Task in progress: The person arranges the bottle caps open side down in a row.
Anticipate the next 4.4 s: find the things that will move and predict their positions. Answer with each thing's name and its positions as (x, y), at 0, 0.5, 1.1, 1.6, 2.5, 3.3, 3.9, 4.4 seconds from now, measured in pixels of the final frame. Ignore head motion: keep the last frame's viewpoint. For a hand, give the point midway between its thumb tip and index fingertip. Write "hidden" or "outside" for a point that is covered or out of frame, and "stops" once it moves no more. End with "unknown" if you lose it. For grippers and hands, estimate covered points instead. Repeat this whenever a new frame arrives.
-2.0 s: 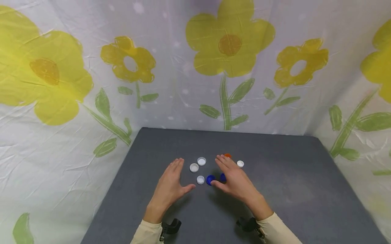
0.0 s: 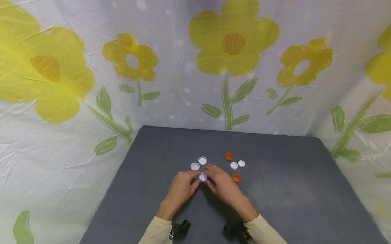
white bottle cap: (203, 177) (208, 181) (208, 191) (205, 190) (195, 201) (185, 218) stops
left hand: (198, 177) (200, 182) (202, 189) (201, 189) (190, 201) (181, 217) (179, 212) (190, 187)
right hand: (200, 176) (205, 181) (204, 189) (205, 191) (193, 201) (183, 217) (188, 210) (208, 183)

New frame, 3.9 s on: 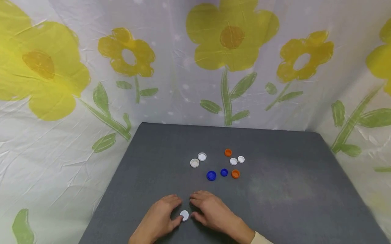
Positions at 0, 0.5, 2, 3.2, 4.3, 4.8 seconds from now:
large blue bottle cap: (211, 176) (211, 176) (212, 176) (214, 176) (213, 184) (212, 187)
left hand: (179, 209) (189, 184) (204, 177) (208, 176) (206, 185) (206, 188)
right hand: (188, 206) (207, 179) (211, 175) (212, 176) (214, 182) (211, 186)

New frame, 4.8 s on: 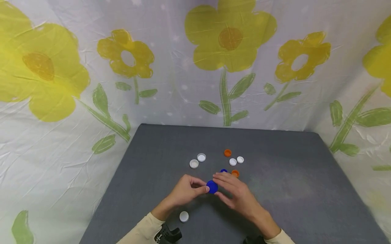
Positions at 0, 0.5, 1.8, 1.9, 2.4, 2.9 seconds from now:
large blue bottle cap: (212, 187) (214, 191) (204, 220) stops
left hand: (206, 188) (206, 190) (196, 221) (196, 220) (198, 207) (206, 188)
right hand: (210, 187) (211, 189) (202, 220) (203, 220) (209, 205) (221, 182)

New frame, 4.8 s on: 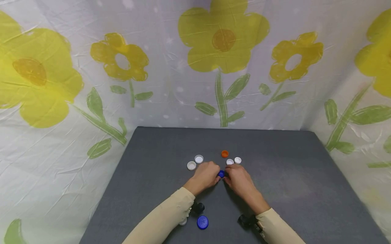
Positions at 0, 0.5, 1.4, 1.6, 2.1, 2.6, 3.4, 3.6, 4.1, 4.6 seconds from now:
small blue bottle cap: (221, 174) (221, 174) (221, 179) (220, 181) (219, 186) (218, 185) (220, 188) (220, 193) (221, 207) (223, 219)
left hand: (213, 175) (214, 175) (215, 178) (215, 181) (214, 186) (212, 185) (214, 188) (216, 193) (215, 207) (214, 220)
right hand: (223, 176) (222, 176) (219, 178) (219, 181) (216, 187) (217, 185) (217, 189) (217, 193) (218, 207) (218, 219)

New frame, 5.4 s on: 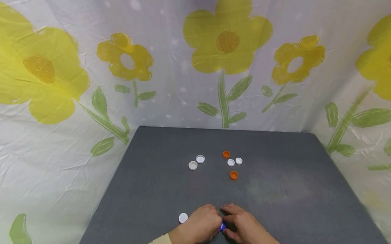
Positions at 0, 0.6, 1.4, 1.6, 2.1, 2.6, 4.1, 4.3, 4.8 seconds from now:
left hand: (213, 226) (214, 195) (220, 178) (222, 177) (224, 177) (226, 176) (225, 174) (225, 175) (223, 177)
right hand: (218, 224) (230, 198) (237, 176) (236, 175) (236, 175) (235, 175) (232, 173) (229, 174) (228, 178)

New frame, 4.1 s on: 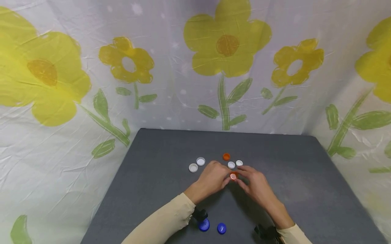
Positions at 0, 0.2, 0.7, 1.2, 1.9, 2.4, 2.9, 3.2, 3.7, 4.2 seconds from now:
orange bottle cap: (233, 176) (232, 178) (231, 180) (227, 180) (225, 184) (236, 193) (242, 216) (240, 223) (239, 228) (238, 228)
left hand: (226, 176) (225, 177) (223, 179) (221, 180) (220, 183) (230, 192) (235, 215) (230, 222) (230, 225) (223, 215)
right hand: (232, 175) (230, 177) (228, 180) (226, 179) (225, 184) (233, 193) (237, 216) (234, 224) (234, 228) (232, 215)

